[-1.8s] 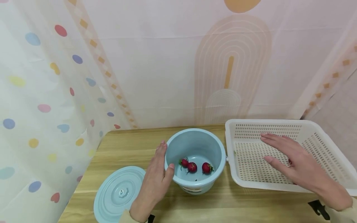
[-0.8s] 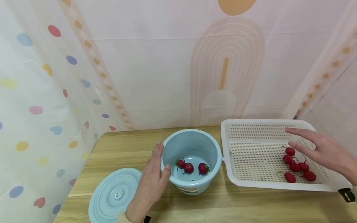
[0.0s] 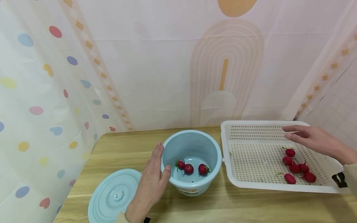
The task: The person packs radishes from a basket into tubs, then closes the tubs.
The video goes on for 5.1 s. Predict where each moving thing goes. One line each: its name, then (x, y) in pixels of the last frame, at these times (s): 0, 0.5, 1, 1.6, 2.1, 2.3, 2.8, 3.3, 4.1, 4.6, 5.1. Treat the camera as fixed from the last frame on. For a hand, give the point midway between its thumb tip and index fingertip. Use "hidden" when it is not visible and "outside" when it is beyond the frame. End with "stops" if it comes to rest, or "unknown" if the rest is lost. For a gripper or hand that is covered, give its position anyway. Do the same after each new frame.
red radish: (290, 152) (290, 152) (290, 152) (282, 153) (281, 152) (281, 150) (279, 140) (281, 136) (281, 138) (275, 140) (260, 141)
right hand: (275, 133) (274, 134) (275, 141) (271, 149) (271, 151) (271, 149) (269, 139) (272, 135) (274, 137) (267, 140) (252, 142)

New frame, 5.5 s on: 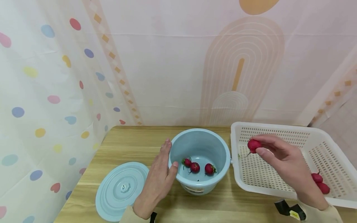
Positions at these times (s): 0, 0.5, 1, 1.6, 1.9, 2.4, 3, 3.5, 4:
red radish: (254, 146) (233, 149) (220, 154) (212, 161) (198, 179) stops
right hand: (246, 146) (224, 148) (210, 154) (202, 157) (207, 156) (226, 156) (262, 155) (284, 153) (293, 154)

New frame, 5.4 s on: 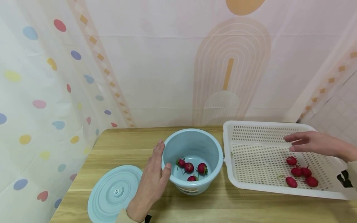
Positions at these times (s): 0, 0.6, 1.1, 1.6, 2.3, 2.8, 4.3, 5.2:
red radish: (291, 160) (291, 160) (290, 160) (288, 161) (290, 146) (288, 145) (271, 141) (252, 142)
right hand: (276, 144) (276, 153) (277, 157) (276, 159) (280, 145) (278, 142) (264, 141) (246, 142)

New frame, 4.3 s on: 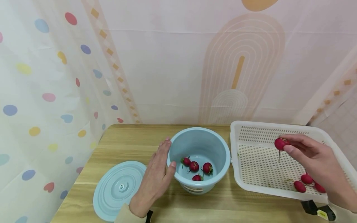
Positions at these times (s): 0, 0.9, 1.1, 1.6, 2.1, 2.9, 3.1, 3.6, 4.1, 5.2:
red radish: (281, 144) (261, 144) (255, 143) (237, 144) (221, 147) (207, 155) (207, 156) (211, 176) stops
right hand: (273, 143) (253, 143) (248, 143) (229, 144) (213, 147) (199, 156) (198, 156) (204, 152) (221, 154) (268, 158)

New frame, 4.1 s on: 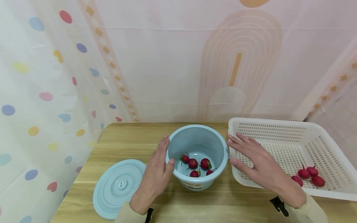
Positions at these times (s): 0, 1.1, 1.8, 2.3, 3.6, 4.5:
right hand: (220, 151) (266, 154) (282, 156) (288, 156) (287, 166) (290, 173)

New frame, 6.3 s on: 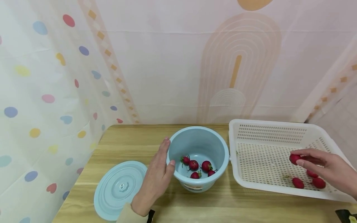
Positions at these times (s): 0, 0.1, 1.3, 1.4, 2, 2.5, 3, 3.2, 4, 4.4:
red radish: (296, 159) (294, 157) (267, 152) (264, 151) (243, 149) (226, 150) (212, 152) (209, 153) hidden hidden
right hand: (284, 157) (283, 156) (257, 151) (254, 151) (232, 149) (215, 150) (202, 152) (199, 154) (196, 155) (206, 155)

